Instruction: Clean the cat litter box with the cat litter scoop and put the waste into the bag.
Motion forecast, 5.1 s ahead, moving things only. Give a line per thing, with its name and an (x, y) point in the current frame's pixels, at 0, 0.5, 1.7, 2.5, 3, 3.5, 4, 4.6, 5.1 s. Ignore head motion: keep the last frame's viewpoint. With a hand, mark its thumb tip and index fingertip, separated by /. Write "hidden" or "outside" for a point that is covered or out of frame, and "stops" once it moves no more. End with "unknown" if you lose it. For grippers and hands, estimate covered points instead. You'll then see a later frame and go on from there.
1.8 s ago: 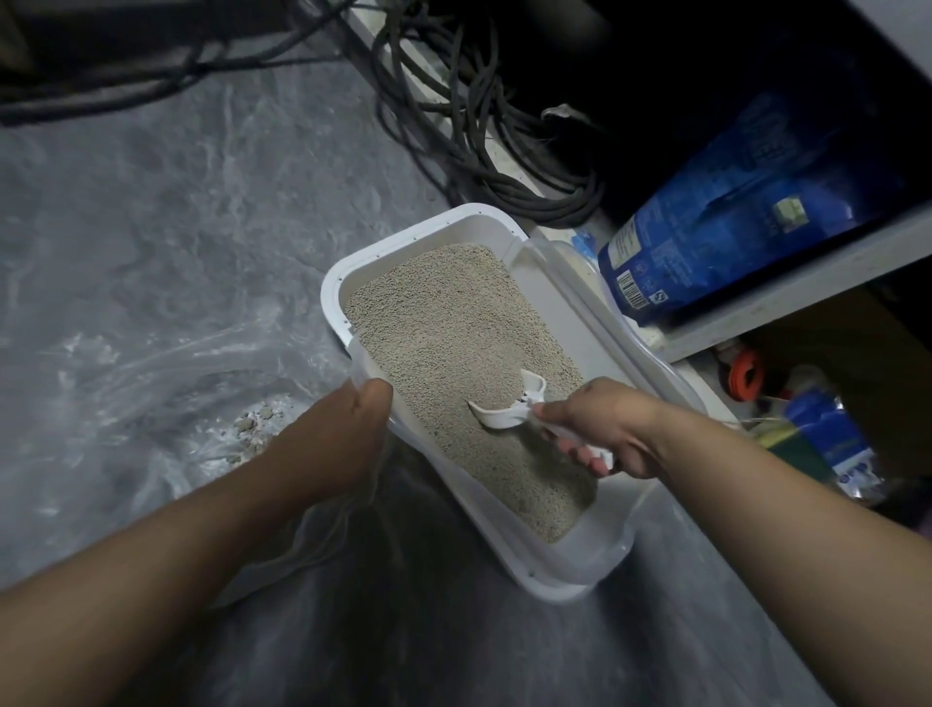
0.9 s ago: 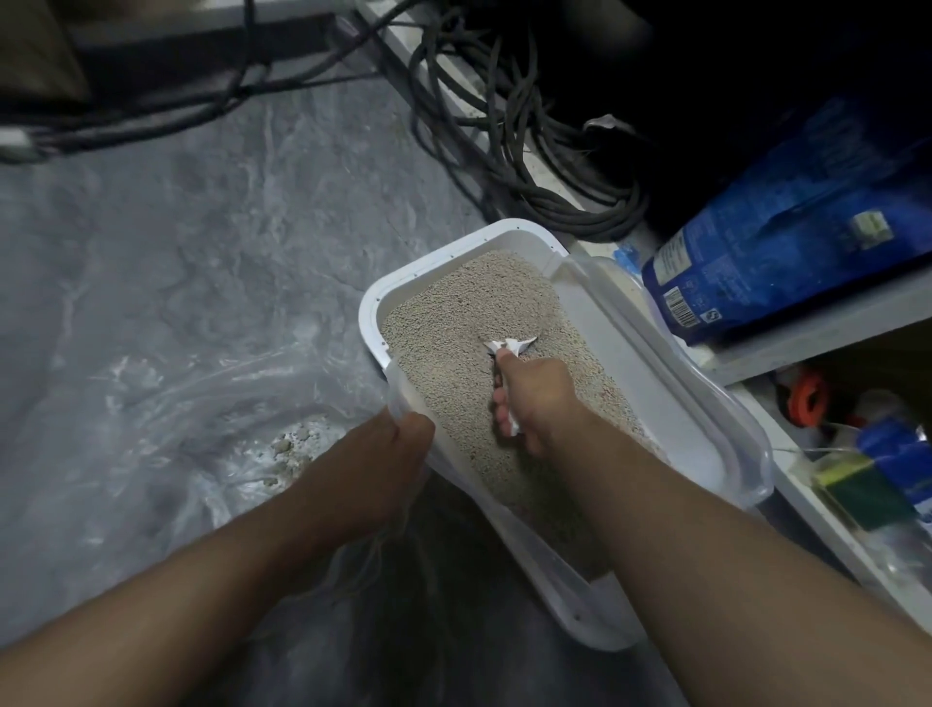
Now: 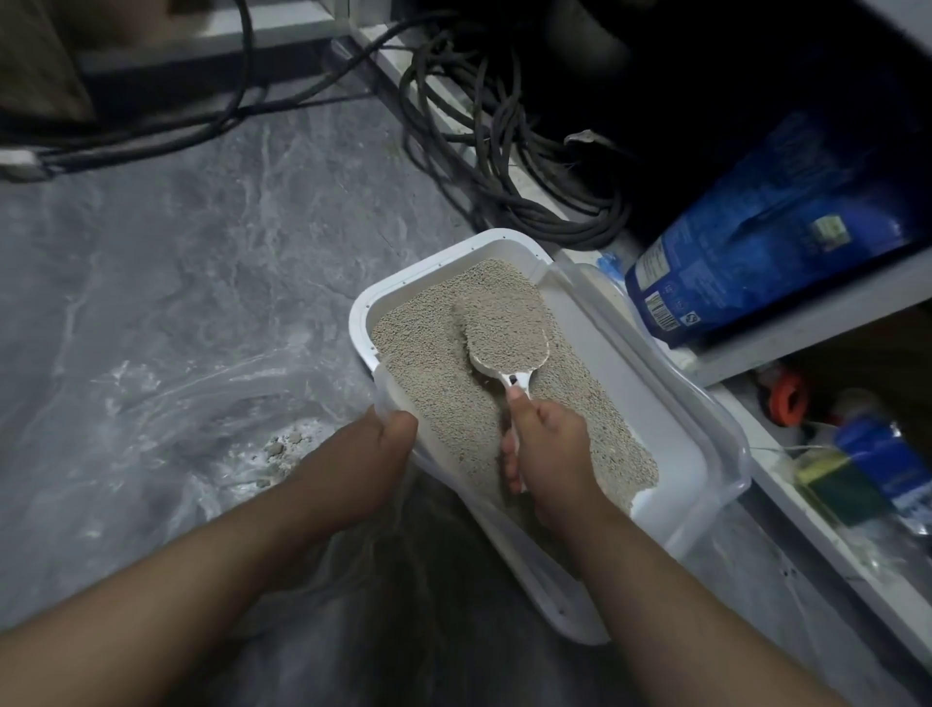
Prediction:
white slotted litter scoop: (514, 370) (539, 380) (533, 382) (536, 383) (551, 386) (467, 383) (316, 497) (339, 469) (350, 478)
white cat litter box: (534, 418) (531, 418) (530, 417) (531, 418) (538, 422) (558, 414) stops
clear plastic bag: (255, 461) (255, 461) (255, 461) (255, 461) (255, 461) (290, 487) (253, 496) stops
left hand: (406, 419)/(403, 450) (397, 413)/(396, 445) (400, 433)/(389, 449) (402, 404)/(394, 446) (430, 374)/(421, 405) (251, 444)/(281, 426) (189, 448)/(238, 407) (199, 447)/(243, 405) (218, 448)/(255, 413)
right hand: (516, 388)/(506, 433) (542, 402)/(535, 443) (537, 411)/(535, 451) (542, 418)/(540, 455) (558, 427)/(559, 474) (479, 457)/(479, 493) (326, 551)/(353, 547) (357, 525)/(376, 529) (363, 537)/(388, 537)

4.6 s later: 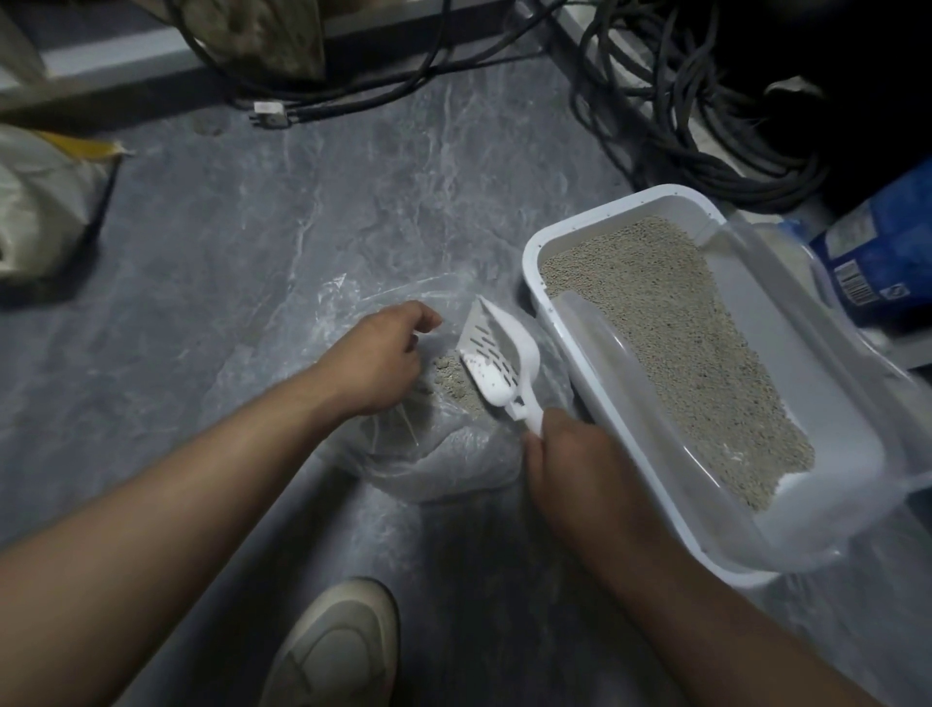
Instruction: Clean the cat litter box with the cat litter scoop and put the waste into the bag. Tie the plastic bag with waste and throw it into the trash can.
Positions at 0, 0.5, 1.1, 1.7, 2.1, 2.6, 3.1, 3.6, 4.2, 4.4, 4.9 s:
white slotted litter scoop: (508, 382) (521, 389) (714, 380) (669, 347) (690, 356) stops
clear plastic bag: (430, 394) (431, 391) (454, 388) (449, 382) (428, 380) (434, 381) (403, 316) hidden hidden hidden hidden
left hand: (406, 342)/(436, 316) (421, 345)/(447, 323) (425, 321)/(426, 288) (413, 330)/(384, 285) (325, 305)/(306, 300) (356, 358)/(333, 337) (245, 218)/(240, 220) unknown
right hand: (528, 426)/(540, 436) (538, 433)/(554, 441) (740, 396)/(739, 419) (667, 347)/(671, 368) (547, 333)/(564, 325) (563, 369)/(554, 344) (571, 232)/(565, 247) unknown

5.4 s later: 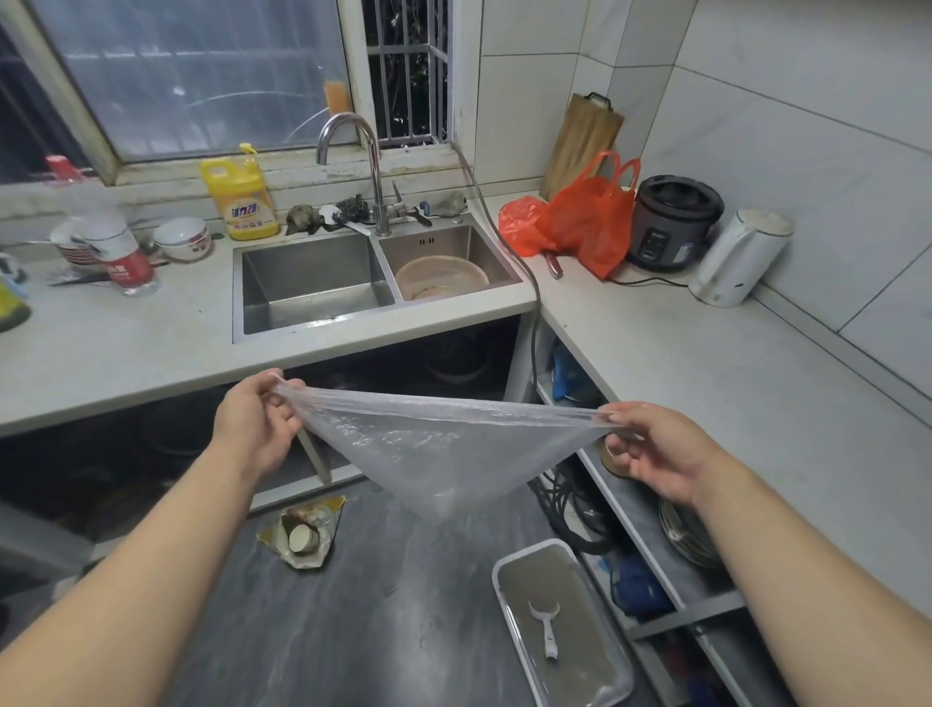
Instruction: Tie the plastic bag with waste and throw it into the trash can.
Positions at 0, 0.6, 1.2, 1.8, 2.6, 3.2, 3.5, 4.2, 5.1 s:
clear plastic bag: (449, 449) (429, 439) (418, 452) (428, 526) (448, 479) (413, 468) (415, 420) (452, 525) outside
left hand: (279, 379)/(283, 373) (296, 309)/(301, 309) (301, 326)/(292, 338) (433, 322)/(439, 327) (458, 343)/(467, 352) (438, 320)/(450, 325) (386, 301)/(399, 301) (402, 362)/(413, 350) outside
right hand: (610, 425)/(599, 414) (605, 353)/(599, 359) (571, 364)/(594, 381) (471, 357)/(463, 376) (471, 328)/(479, 311) (437, 458)/(416, 438) (434, 471)/(445, 429) (428, 480)/(512, 314) outside

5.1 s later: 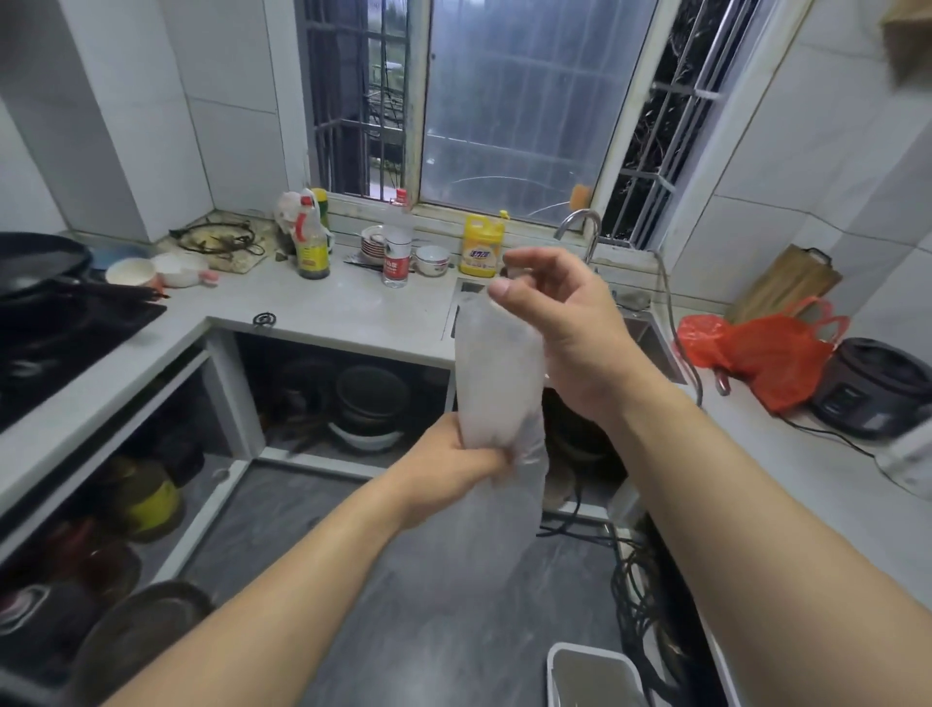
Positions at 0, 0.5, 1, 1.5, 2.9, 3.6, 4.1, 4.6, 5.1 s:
clear plastic bag: (492, 445) (429, 460) (464, 480) (474, 466) outside outside hidden hidden hidden
left hand: (507, 472)/(519, 468) (453, 471)/(478, 474) (482, 475)/(516, 475) (498, 439)/(501, 475) (197, 609)/(210, 666) outside unknown
right hand: (488, 292)/(502, 260) (398, 409)/(406, 408) (452, 297)/(465, 315) (457, 365)/(452, 392) (157, 586)/(66, 418) outside unknown

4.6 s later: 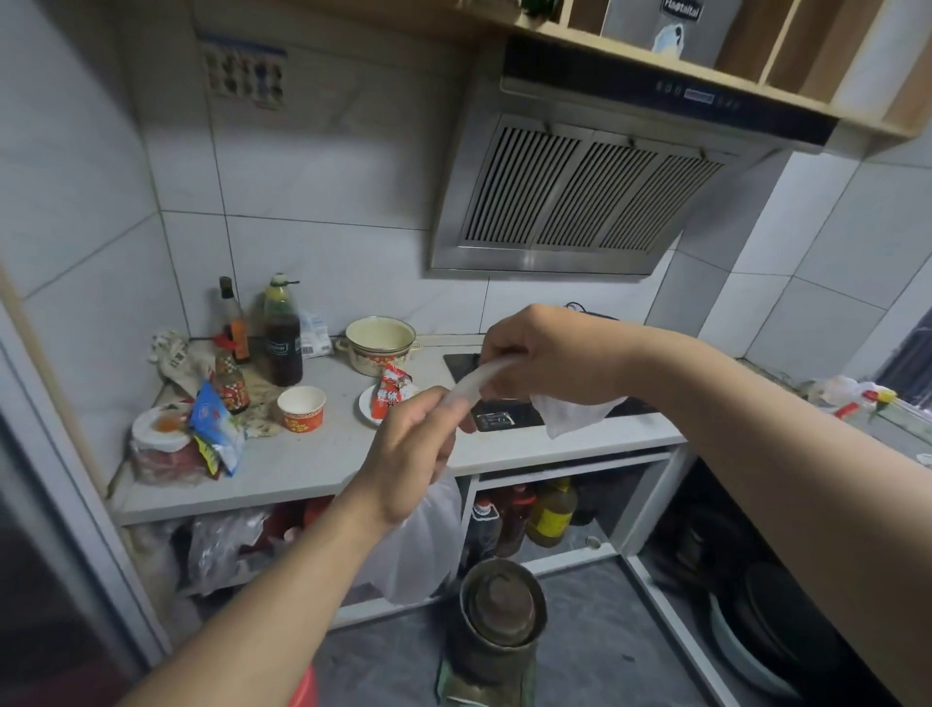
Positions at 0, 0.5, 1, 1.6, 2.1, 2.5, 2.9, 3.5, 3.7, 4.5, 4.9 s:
clear plastic bag: (419, 518) (432, 518) (453, 496) (490, 468) (508, 465) (510, 455) (521, 436) (512, 434) (512, 431) (514, 434) (518, 437)
left hand: (463, 393)/(467, 430) (463, 433)/(487, 411) (493, 402)/(518, 380) (491, 328)/(511, 340) (494, 327)/(504, 330) (517, 331)/(515, 337) (527, 328)/(543, 315) (542, 349)/(547, 326) (546, 349)/(550, 329) (520, 339)/(535, 333) (538, 351)/(535, 346)
right hand: (484, 384)/(493, 382) (486, 329)/(479, 331) (497, 316)/(496, 314) (492, 330)/(516, 350) (489, 380)/(502, 347) (522, 339)/(531, 363) (522, 328)/(532, 354) (549, 326)/(553, 336) (551, 328)/(550, 336) (580, 307)/(558, 335) (541, 358)/(527, 346)

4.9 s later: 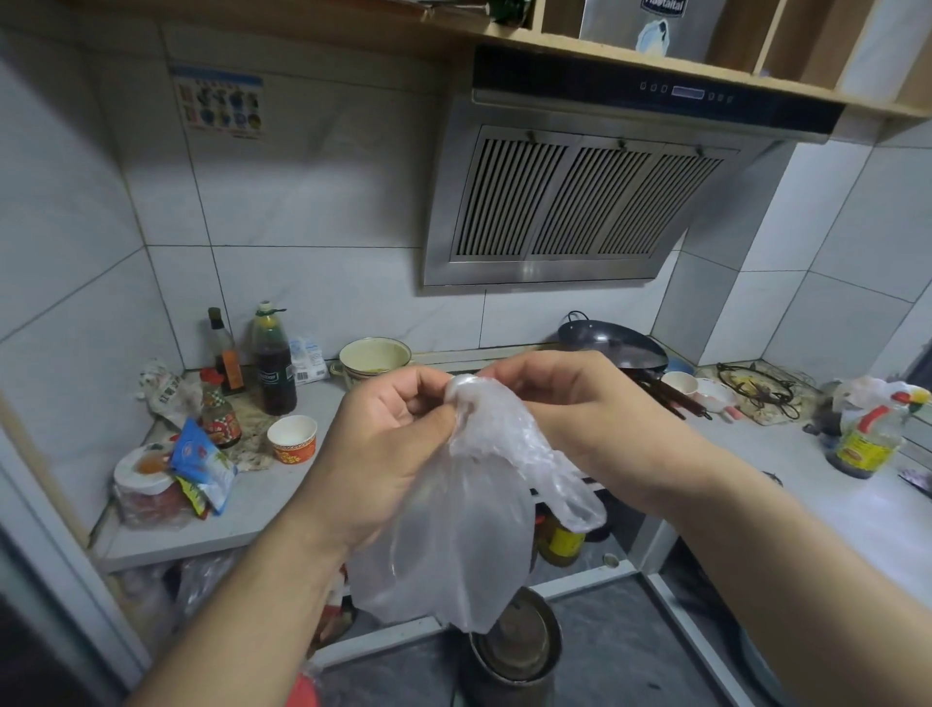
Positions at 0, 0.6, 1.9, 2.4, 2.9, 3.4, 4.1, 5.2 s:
clear plastic bag: (459, 513) (449, 521) (464, 548) (461, 581) (455, 609) (479, 619) (492, 663) (220, 689)
left hand: (482, 406)/(478, 401) (480, 426)/(485, 407) (485, 444)/(468, 441) (483, 437)/(478, 427) (497, 472)/(496, 462) (534, 506)/(495, 498) (540, 559)/(533, 555) (261, 648)/(283, 642)
right hand: (486, 414)/(471, 399) (481, 408)/(493, 422) (511, 407)/(503, 425) (503, 424)/(499, 440) (518, 441)/(481, 406) (540, 447)/(525, 396) (547, 472)/(547, 468) (258, 588)/(253, 583)

